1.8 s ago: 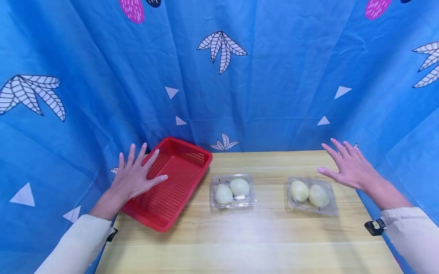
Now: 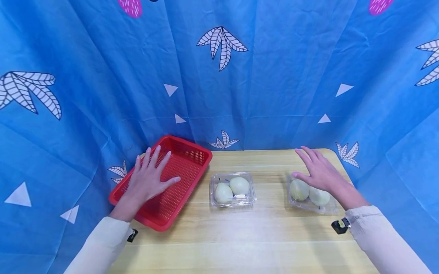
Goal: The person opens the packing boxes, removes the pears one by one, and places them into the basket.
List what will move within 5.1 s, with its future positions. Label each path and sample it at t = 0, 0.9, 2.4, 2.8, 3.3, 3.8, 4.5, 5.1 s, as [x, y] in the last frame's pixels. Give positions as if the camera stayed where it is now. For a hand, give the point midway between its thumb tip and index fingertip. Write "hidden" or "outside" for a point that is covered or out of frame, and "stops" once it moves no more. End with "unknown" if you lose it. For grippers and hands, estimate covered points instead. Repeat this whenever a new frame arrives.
left hand: [170, 166] [180, 172] [196, 177] [200, 179] [204, 185] [206, 187] [204, 190] [206, 192]
right hand: [292, 162] [282, 168] [262, 176] [258, 177] [255, 181] [253, 185] [251, 188] [251, 189]

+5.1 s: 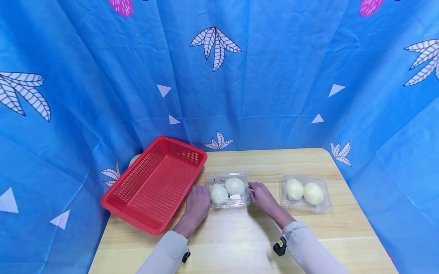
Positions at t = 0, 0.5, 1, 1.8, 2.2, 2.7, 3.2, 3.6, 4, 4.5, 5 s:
left hand: [201, 193] [201, 195] [202, 197] [203, 194] [203, 196] [205, 199] [205, 199] [207, 201] [209, 204] [213, 206] [217, 204]

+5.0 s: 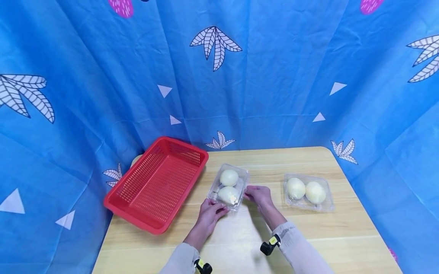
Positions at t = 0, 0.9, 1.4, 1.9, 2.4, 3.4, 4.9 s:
right hand: [243, 191] [239, 196] [237, 201] stops

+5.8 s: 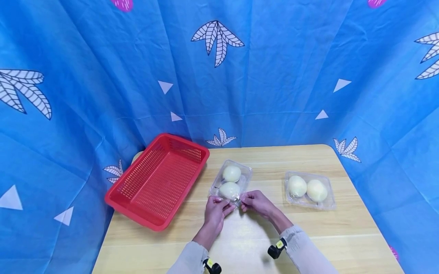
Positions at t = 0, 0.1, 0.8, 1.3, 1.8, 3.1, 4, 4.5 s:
right hand: [237, 203] [237, 203] [238, 203] [235, 206] [235, 206] [244, 194] [245, 185] [246, 183]

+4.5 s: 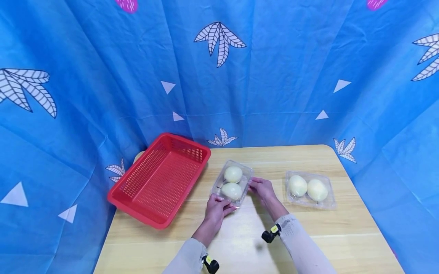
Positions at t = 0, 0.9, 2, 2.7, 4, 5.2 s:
left hand: [223, 201] [218, 196] [223, 201] [222, 200] [238, 194] [240, 192]

